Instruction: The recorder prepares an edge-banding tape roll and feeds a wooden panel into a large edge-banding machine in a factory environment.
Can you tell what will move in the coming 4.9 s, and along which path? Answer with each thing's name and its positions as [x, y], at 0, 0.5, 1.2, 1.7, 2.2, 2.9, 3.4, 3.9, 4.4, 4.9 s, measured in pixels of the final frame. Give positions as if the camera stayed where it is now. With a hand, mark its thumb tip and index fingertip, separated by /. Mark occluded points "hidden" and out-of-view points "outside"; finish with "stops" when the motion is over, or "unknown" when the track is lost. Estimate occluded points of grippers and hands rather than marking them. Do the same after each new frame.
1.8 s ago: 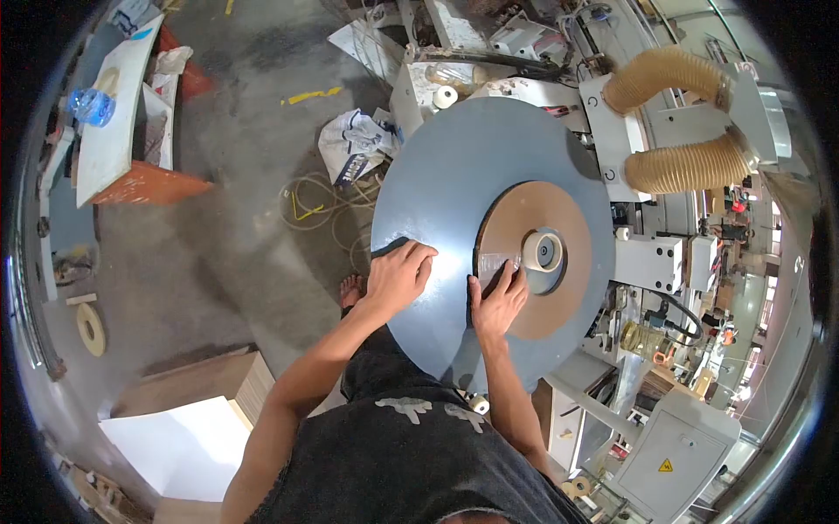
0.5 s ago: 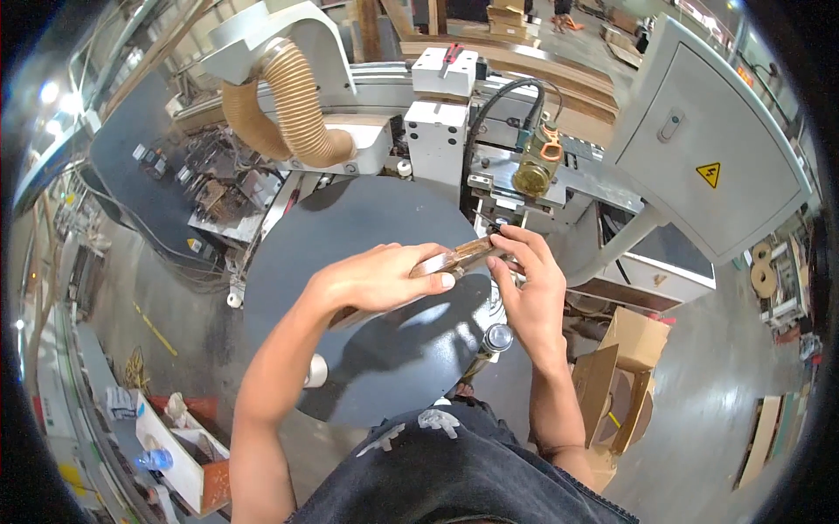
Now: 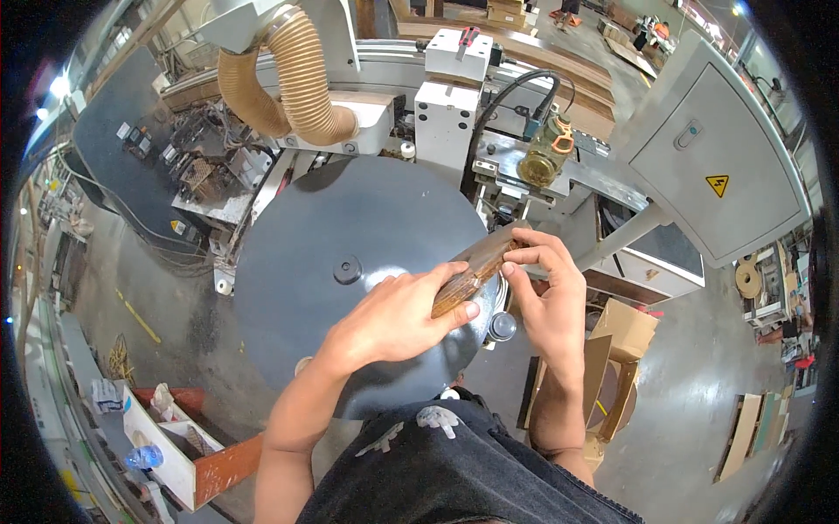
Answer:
brown edge-banding roll: [465, 272] [464, 281] [425, 273] [413, 283] [392, 276] [383, 275] [361, 276] [375, 279] [384, 280] [385, 281]
left hand: [473, 308]/[458, 269] [473, 317]/[455, 275] [439, 290]/[419, 262] [409, 257]/[421, 259] [368, 246]/[397, 259] [336, 244]/[367, 252] [297, 256]/[334, 261] [308, 283]/[337, 281] [316, 287]/[341, 286] [320, 294]/[343, 288]
right hand: [512, 264]/[514, 257] [510, 274]/[511, 271] [460, 260]/[472, 228] [441, 266]/[442, 261] [407, 298]/[421, 284] [456, 240]/[461, 239] [536, 271]/[544, 274] [563, 223]/[562, 218] [659, 194]/[661, 193] [667, 202]/[679, 217]

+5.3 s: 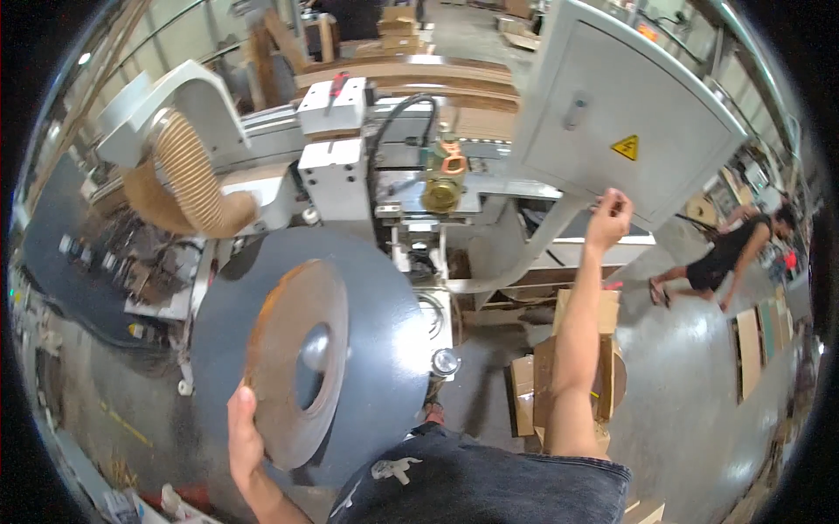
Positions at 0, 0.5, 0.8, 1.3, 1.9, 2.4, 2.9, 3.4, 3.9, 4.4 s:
brown edge-banding roll: [299, 363] [304, 365] [301, 368] [271, 374] [237, 371] [261, 373] [327, 359] [395, 382] [389, 386] [388, 385]
red and black utility knife: [217, 268] [217, 268] [217, 268] [217, 268] [232, 266] [177, 280] [452, 297] [514, 414] [486, 424] [477, 426]
strip of clear adhesive tape: hidden hidden hidden hidden hidden hidden [338, 375] [431, 424] stops
left hand: [245, 386]/[272, 374] [262, 385]/[285, 364] [257, 386]/[280, 366] [230, 406]/[256, 390] [229, 417]/[256, 393] [243, 408]/[274, 396] [338, 413]/[333, 376] [433, 448]/[415, 422] [430, 453]/[401, 426] [432, 452]/[404, 429]
right hand: [613, 189]/[614, 191] [630, 179]/[631, 191] [574, 236]/[576, 240] [374, 283]/[378, 278] [232, 260]/[235, 249] [192, 273]/[169, 260] [479, 300]/[504, 229] [522, 425]/[523, 405] [499, 428]/[499, 415] [491, 428]/[490, 416]

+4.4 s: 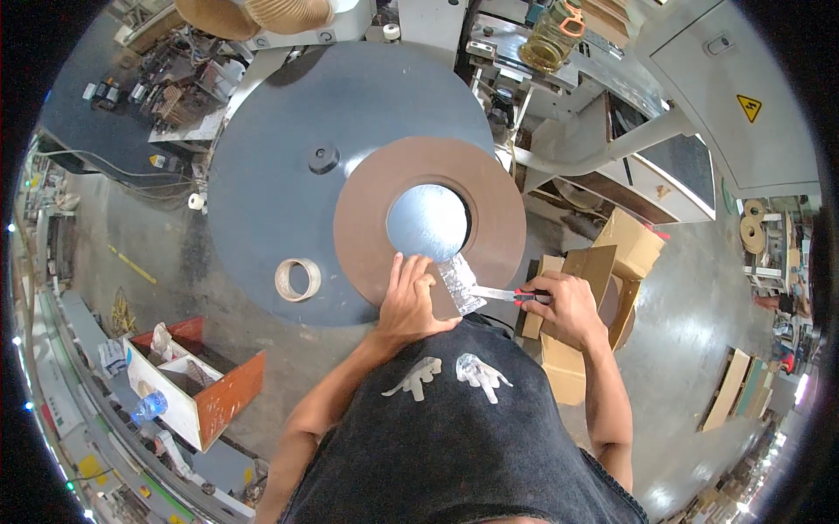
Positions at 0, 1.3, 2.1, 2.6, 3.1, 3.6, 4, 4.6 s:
red and black utility knife: [519, 296] [505, 293] [526, 335] [490, 171] outside outside stops
strip of clear adhesive tape: [460, 283] [463, 283] [463, 280] [470, 278] [478, 290] [472, 293] [462, 277] [465, 279]
left hand: [453, 316]/[433, 279] [457, 317]/[436, 279] [460, 313]/[436, 276] [466, 312]/[441, 270] [473, 315]/[445, 271] [454, 302]/[450, 280] [461, 313]/[440, 273] [462, 313]/[440, 272]
right hand: [527, 306]/[530, 292] [517, 303]/[516, 286] [534, 337]/[532, 330] [490, 170]/[492, 161] outside [447, 39]/[448, 18] [470, 283]/[492, 285] [486, 286]/[497, 283]

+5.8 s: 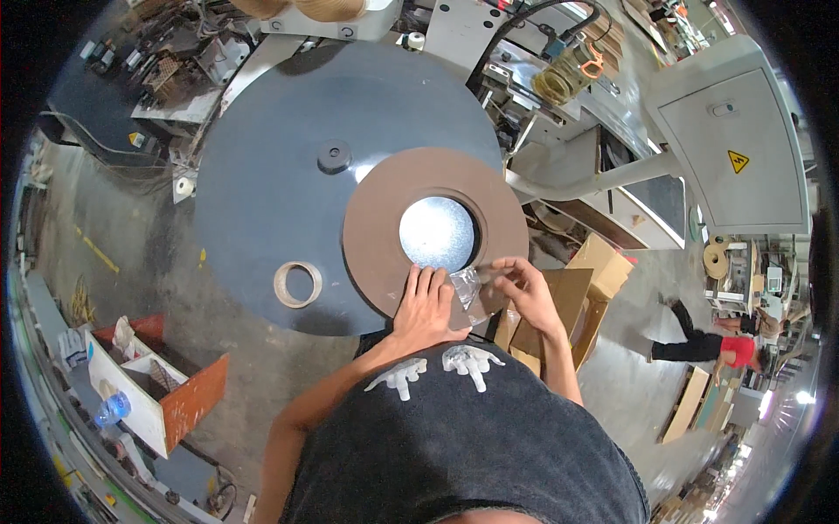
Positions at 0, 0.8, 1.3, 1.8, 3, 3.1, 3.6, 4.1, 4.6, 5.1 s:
brown edge-banding roll: [437, 234] [436, 236] [438, 246] [437, 222] [339, 253] [335, 253] [373, 238] [464, 225] [477, 259] [476, 283]
strip of clear adhesive tape: [472, 283] [439, 242] [440, 242] hidden [501, 111] [505, 111] [552, 259] hidden hidden hidden
left hand: [467, 328]/[447, 288] [462, 324]/[444, 289] [470, 325]/[444, 288] [391, 261]/[396, 231] [261, 304]/[321, 260] [257, 302]/[317, 258] [322, 279]/[354, 235] [461, 273]/[447, 221] [515, 338]/[472, 274] [535, 360]/[487, 307]
right hand: [496, 282]/[493, 266] [444, 235]/[449, 230] [567, 216]/[560, 207] [402, 203]/[354, 230] [546, 100]/[544, 121] [560, 98]/[557, 118] [558, 222]/[572, 219] [569, 319]/[583, 316] [553, 319]/[577, 289] [560, 354]/[557, 320]

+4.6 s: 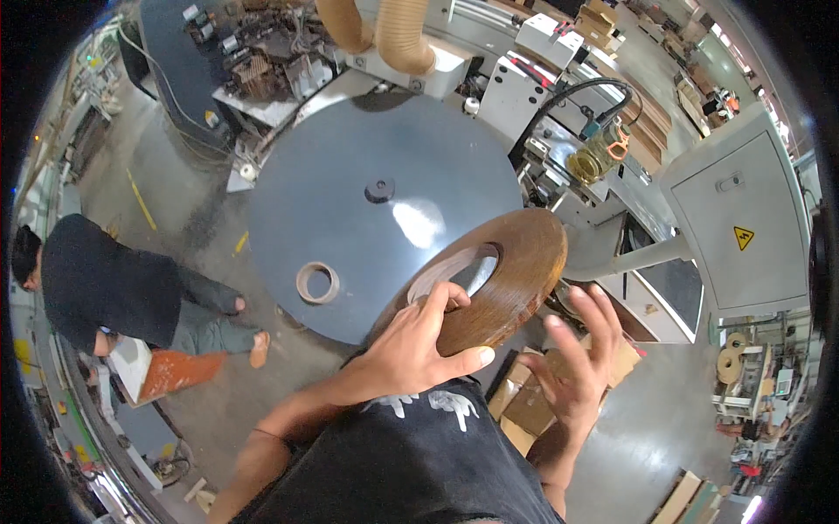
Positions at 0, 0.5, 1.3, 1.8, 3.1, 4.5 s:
brown edge-banding roll: [468, 282] [461, 301] [468, 309] [469, 303] [412, 263] [379, 195]
left hand: [486, 356]/[463, 297] [501, 385]/[470, 330] [503, 393]/[474, 338] [500, 382]/[466, 328] [443, 361]/[415, 325] [434, 251]/[413, 226]
right hand: [527, 354]/[549, 321] [524, 381]/[525, 344] [539, 391]/[525, 363] [520, 368]/[522, 351] [535, 221]/[523, 220] [514, 196]/[525, 192]

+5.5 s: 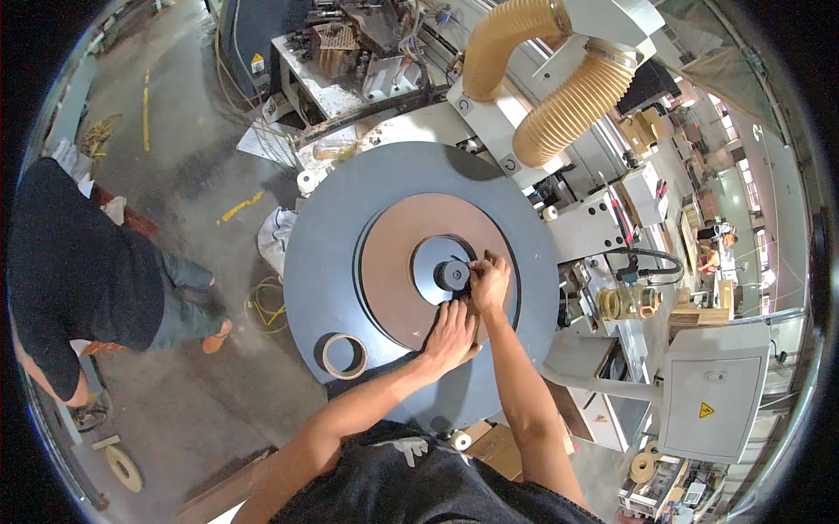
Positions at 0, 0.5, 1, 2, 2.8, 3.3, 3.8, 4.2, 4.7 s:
red and black utility knife: [620, 216] [620, 216] [620, 216] [593, 253] [471, 361] [463, 371] [491, 396] [456, 405] [420, 403]
left hand: [479, 346]/[466, 316] [460, 312]/[453, 285] [439, 283]/[436, 260] [391, 384]/[394, 374] [444, 354]/[435, 359] [447, 356]/[440, 361] [482, 374]/[472, 371] [468, 361]/[461, 367] [323, 308]/[327, 305]
right hand: [474, 274]/[474, 261] [517, 303]/[528, 298] [491, 334]/[493, 339] [579, 276]/[591, 255] [472, 365]/[476, 365] [469, 379]/[471, 379] [479, 351]/[473, 362] [473, 360]/[472, 362] [442, 375]/[437, 369]

